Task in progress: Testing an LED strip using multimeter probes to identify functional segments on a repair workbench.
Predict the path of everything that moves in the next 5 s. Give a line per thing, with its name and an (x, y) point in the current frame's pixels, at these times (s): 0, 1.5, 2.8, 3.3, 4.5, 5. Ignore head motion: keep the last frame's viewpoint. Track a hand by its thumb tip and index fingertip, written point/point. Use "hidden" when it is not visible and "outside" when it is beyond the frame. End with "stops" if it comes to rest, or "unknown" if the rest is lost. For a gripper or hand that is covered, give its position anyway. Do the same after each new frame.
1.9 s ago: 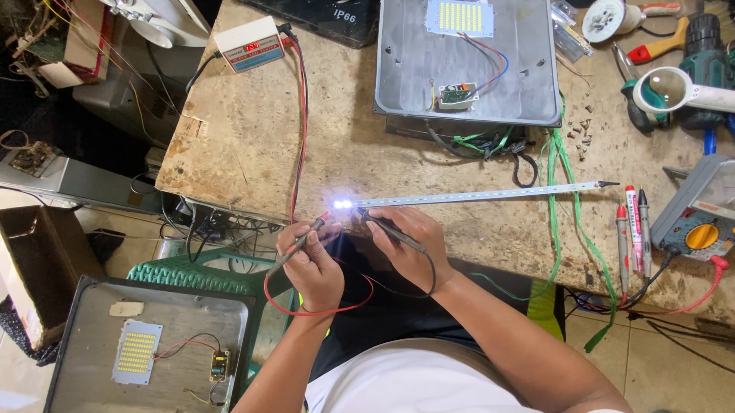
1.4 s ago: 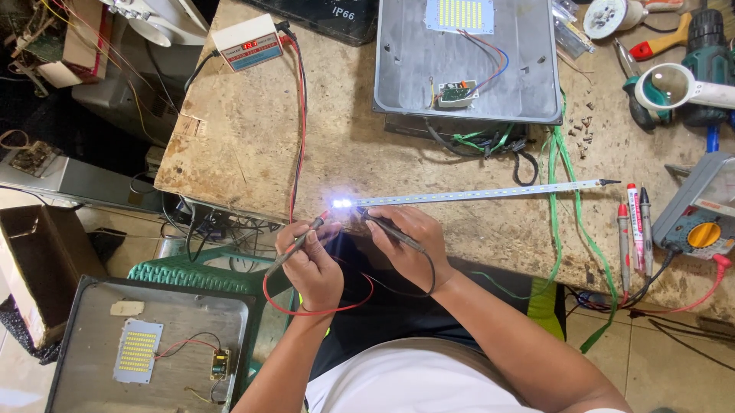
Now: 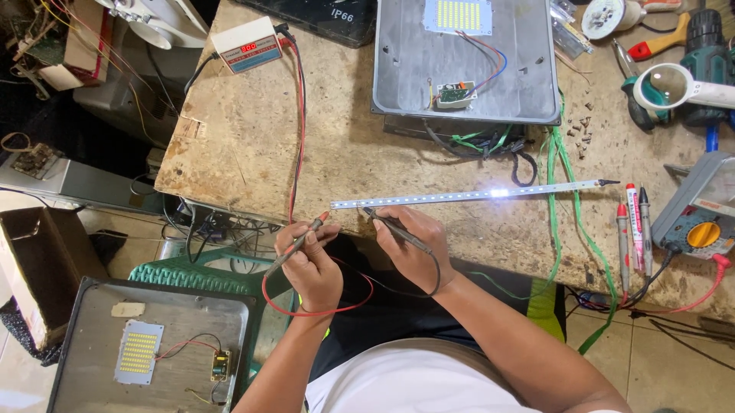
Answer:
red-tipped test probe: (299, 242) (298, 241) (305, 239) (301, 242) (265, 236) (236, 174)
black test probe: (400, 231) (400, 230) (396, 233) (395, 231) (405, 256) (328, 172)
left hand: (305, 236)/(306, 230) (305, 235)/(306, 229) (309, 234)/(308, 229) (307, 235)/(310, 231) (270, 228)/(263, 220) (235, 176)/(230, 151)
right hand: (374, 220)/(379, 214) (373, 222)/(380, 214) (378, 220)/(380, 212) (374, 221)/(377, 215) (385, 248)/(384, 237) (367, 160)/(345, 141)

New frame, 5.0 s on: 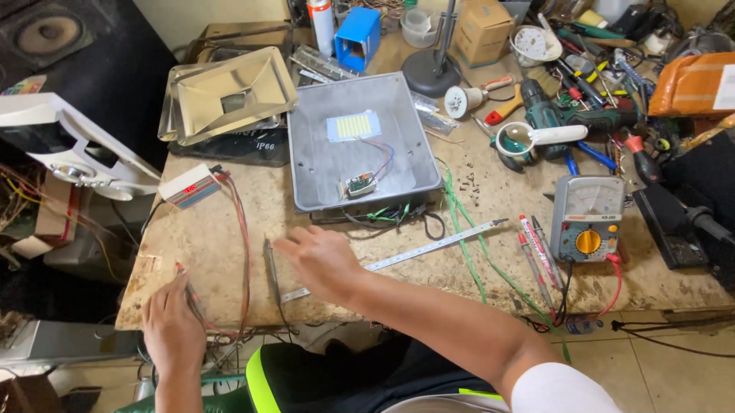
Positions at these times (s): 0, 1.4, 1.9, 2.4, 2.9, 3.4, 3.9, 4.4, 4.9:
thin white LED strip: (312, 76) (312, 76) (312, 76) (312, 76) (312, 76) (312, 76) (312, 76) (312, 76) (309, 59)
long silver antistatic bag: (434, 115) (434, 115) (422, 100) (415, 110) (424, 102) (427, 99) (424, 106) hidden hidden
left hand: (190, 295)/(184, 275) (131, 282)/(131, 284) (139, 277)/(139, 279) (135, 279)/(134, 280) (135, 281)/(136, 283) (134, 285)/(134, 288) (139, 281)/(138, 282) (141, 283)/(136, 287) (141, 282)/(137, 278)
right hand: (295, 254)/(273, 243) (452, 123)/(445, 129) (423, 111)/(422, 127) (428, 114)/(429, 111) (444, 108)/(443, 102) (434, 113)/(449, 86) (431, 98)/(435, 104) (360, 69)/(358, 72) (322, 77)/(336, 70)

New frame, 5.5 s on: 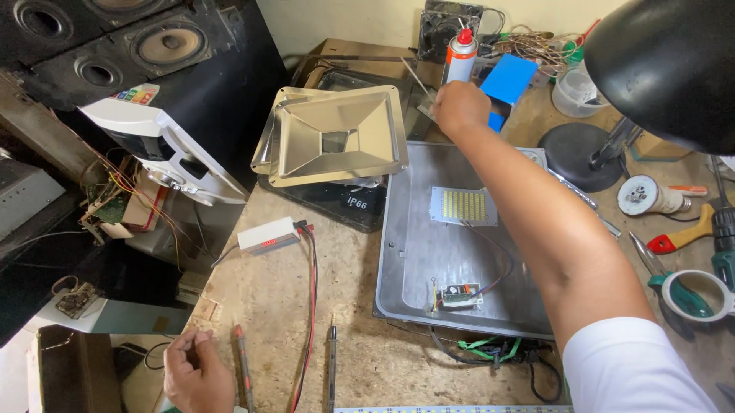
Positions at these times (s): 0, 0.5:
thin white LED strip: (427, 92) (432, 54)
right hand: (432, 107)/(443, 104) outside

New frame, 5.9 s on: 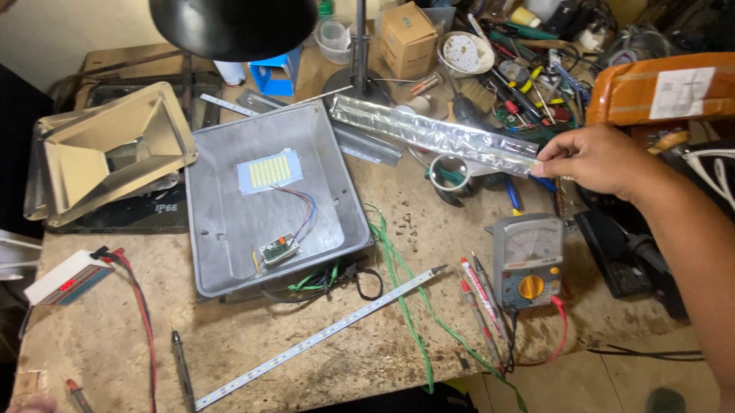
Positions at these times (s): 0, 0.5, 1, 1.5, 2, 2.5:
long silver antistatic bag: (434, 135) (470, 195) (459, 203) (349, 211) (188, 319) (99, 395)
narrow yellow LED strip: (442, 149) (474, 210) (478, 234) (388, 237) (241, 324) (169, 369)
right hand: (533, 172)/(536, 169) (573, 276)/(571, 271) (623, 321)/(594, 306) (530, 322)/(522, 300) (416, 333)/(409, 318) (345, 314)/(336, 303)

